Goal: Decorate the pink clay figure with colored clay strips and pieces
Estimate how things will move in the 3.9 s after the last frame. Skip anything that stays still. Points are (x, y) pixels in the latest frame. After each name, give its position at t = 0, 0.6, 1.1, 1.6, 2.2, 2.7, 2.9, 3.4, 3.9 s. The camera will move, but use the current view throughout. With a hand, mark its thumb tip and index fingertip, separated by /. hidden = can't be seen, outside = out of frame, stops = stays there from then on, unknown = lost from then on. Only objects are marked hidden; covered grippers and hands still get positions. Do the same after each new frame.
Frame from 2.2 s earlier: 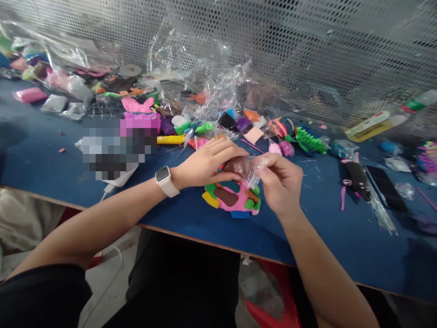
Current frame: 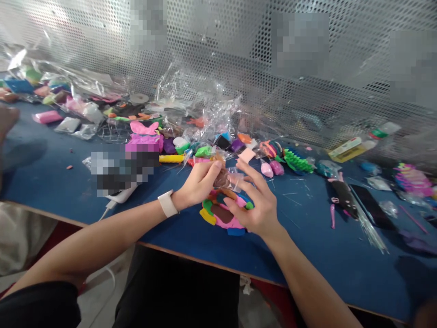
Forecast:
clear bag of brown clay: (225, 178) (212, 164) (217, 167) (211, 163) (222, 157) (223, 170) (220, 164) (218, 164) (220, 172)
left hand: (228, 158)/(217, 181) (212, 141)/(212, 166) (218, 146)/(214, 169) (211, 135)/(205, 167) (217, 147)/(208, 161) (233, 176)/(226, 172) (225, 171)/(213, 171) (220, 171)/(215, 171) (225, 181)/(219, 179)
right hand: (224, 198)/(227, 177) (210, 183)/(206, 167) (211, 186)/(208, 168) (210, 181)/(208, 179) (246, 162)/(252, 167) (235, 167)/(233, 165) (230, 169)/(232, 167) (230, 170)/(226, 171) (230, 172)/(227, 174)

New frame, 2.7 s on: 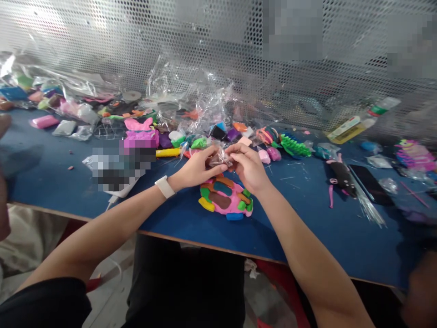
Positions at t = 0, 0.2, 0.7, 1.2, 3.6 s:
small piece of brown clay: (233, 165) (234, 165) (236, 164) (237, 163) (303, 169)
left hand: (228, 163)/(221, 161) (221, 160)/(209, 160) (216, 161)/(211, 161) (221, 170)/(216, 168) (210, 155)/(209, 149)
right hand: (229, 154)/(228, 153) (225, 156)/(227, 155) (225, 158)/(221, 160) (225, 160)/(223, 163) (260, 150)/(259, 149)

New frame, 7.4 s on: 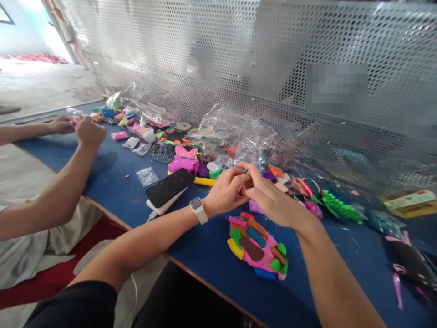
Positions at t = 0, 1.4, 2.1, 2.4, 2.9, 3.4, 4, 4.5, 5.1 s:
small piece of brown clay: (247, 187) (247, 184) (243, 184) (243, 185) (246, 192) (242, 184) (244, 181) (242, 181) (237, 183)
left hand: (252, 191)/(251, 175) (249, 187)/(248, 178) (250, 190)/(254, 180) (248, 188)/(249, 181) (251, 206)/(253, 192) (248, 190)/(249, 183) (247, 186)/(249, 176) stops
right hand: (244, 186)/(235, 165) (239, 184)/(241, 162) (236, 186)/(236, 165) (234, 186)/(235, 164) (240, 201)/(235, 175) (237, 188)/(237, 164) (239, 183)/(240, 160) (239, 182)/(239, 162) (237, 185)/(235, 164)

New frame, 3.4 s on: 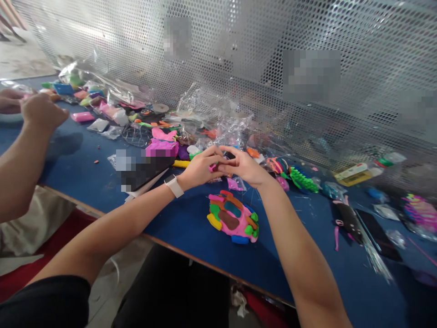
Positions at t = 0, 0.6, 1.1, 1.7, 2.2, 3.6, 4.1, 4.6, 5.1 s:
right hand: (215, 168)/(216, 147) (217, 162)/(219, 143) (217, 162)/(218, 144) (215, 165)/(215, 146) (214, 164)/(214, 147) (216, 172)/(217, 150) (219, 169)/(218, 149) (219, 164)/(218, 147) (220, 160)/(218, 146)

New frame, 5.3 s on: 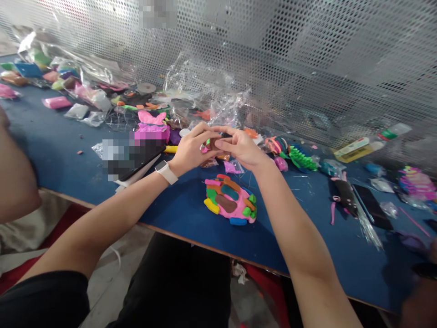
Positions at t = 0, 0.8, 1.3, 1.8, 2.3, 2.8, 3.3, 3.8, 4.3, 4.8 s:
pink clay figure with colored strips: (230, 200) (230, 200) (230, 200) (230, 200) (230, 200) (236, 204) (238, 206) (225, 205) (223, 209) (234, 175)
small piece of brown clay: (213, 144) (219, 146) (215, 148) (216, 148) (254, 162) (249, 167) (252, 162) (251, 161) (252, 160) (278, 150)
left hand: (221, 149)/(220, 138) (220, 150)/(222, 144) (222, 153)/(224, 145) (223, 153)/(226, 142) (235, 183)/(240, 168) (221, 218)/(244, 186) (226, 217)/(245, 190) (237, 194)/(233, 184) (230, 206)/(225, 189) (241, 173)/(230, 166)
right hand: (212, 144)/(210, 129) (218, 146)/(216, 131) (215, 148)/(213, 132) (216, 149)/(213, 132) (253, 163)/(255, 159) (248, 169)/(250, 164) (251, 162)/(254, 160) (251, 161)/(255, 158) (251, 161)/(255, 158) (278, 150)/(282, 148)

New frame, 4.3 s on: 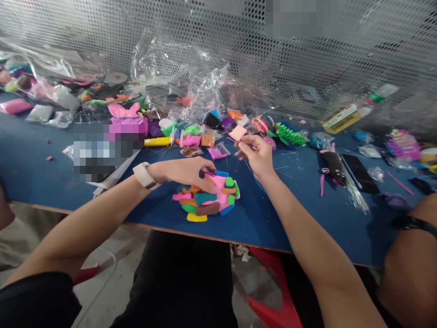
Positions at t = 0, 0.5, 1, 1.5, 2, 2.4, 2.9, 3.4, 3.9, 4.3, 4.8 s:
pink clay figure with colored strips: (208, 196) (215, 160) (216, 157) (218, 164) (221, 187) (212, 191) stops
small piece of brown clay: (237, 143) (261, 128) (236, 143) (233, 149) (232, 150) (222, 157) (224, 154) (222, 158) (292, 126) (231, 143) (228, 142)
left hand: (216, 192)/(212, 176) (223, 157)/(214, 151) (223, 153)/(216, 151) (227, 162)/(223, 153) (233, 167)/(226, 167) (218, 157)/(219, 149) (221, 157)/(224, 154) (225, 162)/(223, 162) (190, 123)/(193, 130) (202, 136)/(210, 139) (207, 144)/(211, 148)
right hand: (236, 144)/(241, 140) (260, 128)/(265, 125) (234, 146)/(243, 146) (231, 156)/(239, 152) (235, 154)/(234, 141) (225, 160)/(232, 139) (223, 161)/(228, 149) (221, 163)/(219, 158) (282, 131)/(285, 134) (250, 144)/(244, 150) (244, 148)/(239, 148)

